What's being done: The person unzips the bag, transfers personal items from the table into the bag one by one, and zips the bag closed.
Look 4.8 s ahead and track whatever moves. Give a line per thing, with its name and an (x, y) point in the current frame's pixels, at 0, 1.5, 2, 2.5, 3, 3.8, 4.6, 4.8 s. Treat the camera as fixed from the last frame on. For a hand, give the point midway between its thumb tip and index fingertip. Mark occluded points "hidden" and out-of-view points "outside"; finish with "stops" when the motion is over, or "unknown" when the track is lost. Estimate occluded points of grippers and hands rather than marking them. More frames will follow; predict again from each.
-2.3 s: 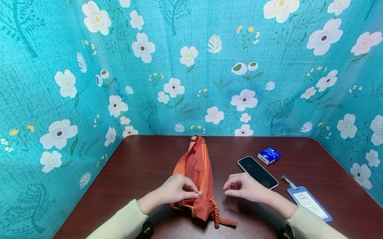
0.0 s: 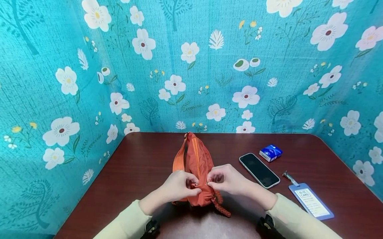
orange zip bag: (199, 169) (199, 173) (199, 173) (199, 174) (199, 174) (198, 175) stops
left hand: (203, 190) (198, 197) (199, 196) (200, 197) (200, 198) (198, 190) (203, 167) (202, 168)
right hand: (212, 185) (208, 143) (212, 147) (212, 159) (210, 160) stops

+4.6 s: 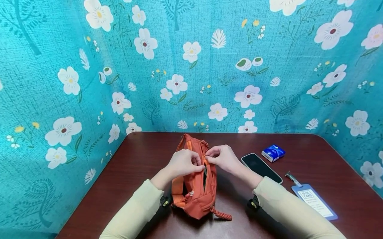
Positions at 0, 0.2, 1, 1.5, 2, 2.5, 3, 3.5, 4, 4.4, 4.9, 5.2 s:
blue tissue pack: (273, 153) (273, 153) (273, 153) (273, 153) (273, 153) (273, 153) (273, 153) (273, 153) (271, 152) (272, 152) (264, 146) (253, 143)
left hand: (205, 167) (204, 168) (195, 170) (195, 163) (186, 161) (194, 159) stops
right hand: (209, 157) (209, 158) (212, 157) (213, 158) (225, 159) (223, 160) (233, 154) (267, 144) (273, 150) (274, 152) (265, 147) (254, 144)

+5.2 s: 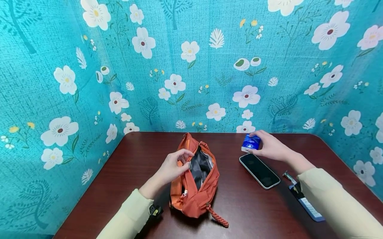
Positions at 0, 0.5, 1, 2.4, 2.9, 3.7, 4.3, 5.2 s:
blue tissue pack: (251, 143) (230, 148) (212, 157) (205, 167) stops
right hand: (252, 144) (231, 149) (213, 159) (209, 164) (238, 162) (263, 168) (261, 173) (257, 173)

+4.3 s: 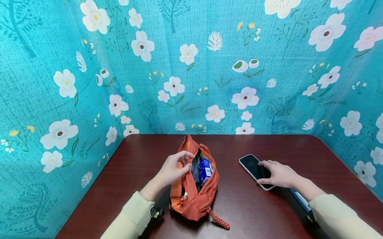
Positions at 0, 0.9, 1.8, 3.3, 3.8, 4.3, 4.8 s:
smartphone in a pale case: (258, 172) (251, 173) (250, 172) (218, 158) (201, 167) (198, 171) (198, 175)
right hand: (261, 174) (257, 174) (255, 169) (230, 153) (210, 158) (205, 159) (204, 165)

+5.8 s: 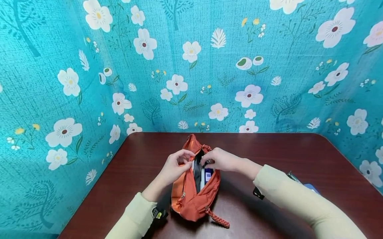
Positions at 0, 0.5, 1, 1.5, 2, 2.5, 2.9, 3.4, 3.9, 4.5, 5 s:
blue ID card holder with clip: (311, 189) (311, 189) (311, 189) (311, 189) (311, 189) (318, 204) (315, 204) (314, 204) (317, 203) (313, 199) (305, 188)
right hand: (206, 168) (216, 165) (249, 164) (283, 173) (302, 183) (308, 190) (302, 190) (302, 193) (301, 191) (299, 187) (294, 177)

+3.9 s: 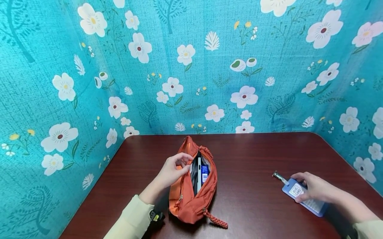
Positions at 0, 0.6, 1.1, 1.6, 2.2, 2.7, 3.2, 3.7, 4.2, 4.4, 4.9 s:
blue ID card holder with clip: (305, 197) (301, 193) (294, 183) (262, 165) (238, 150) (218, 154) (206, 160) (197, 167) (195, 172) (195, 177) (195, 180)
right hand: (297, 189) (295, 185) (290, 176) (265, 164) (242, 152) (225, 151) (213, 156) (204, 163) (200, 167) stops

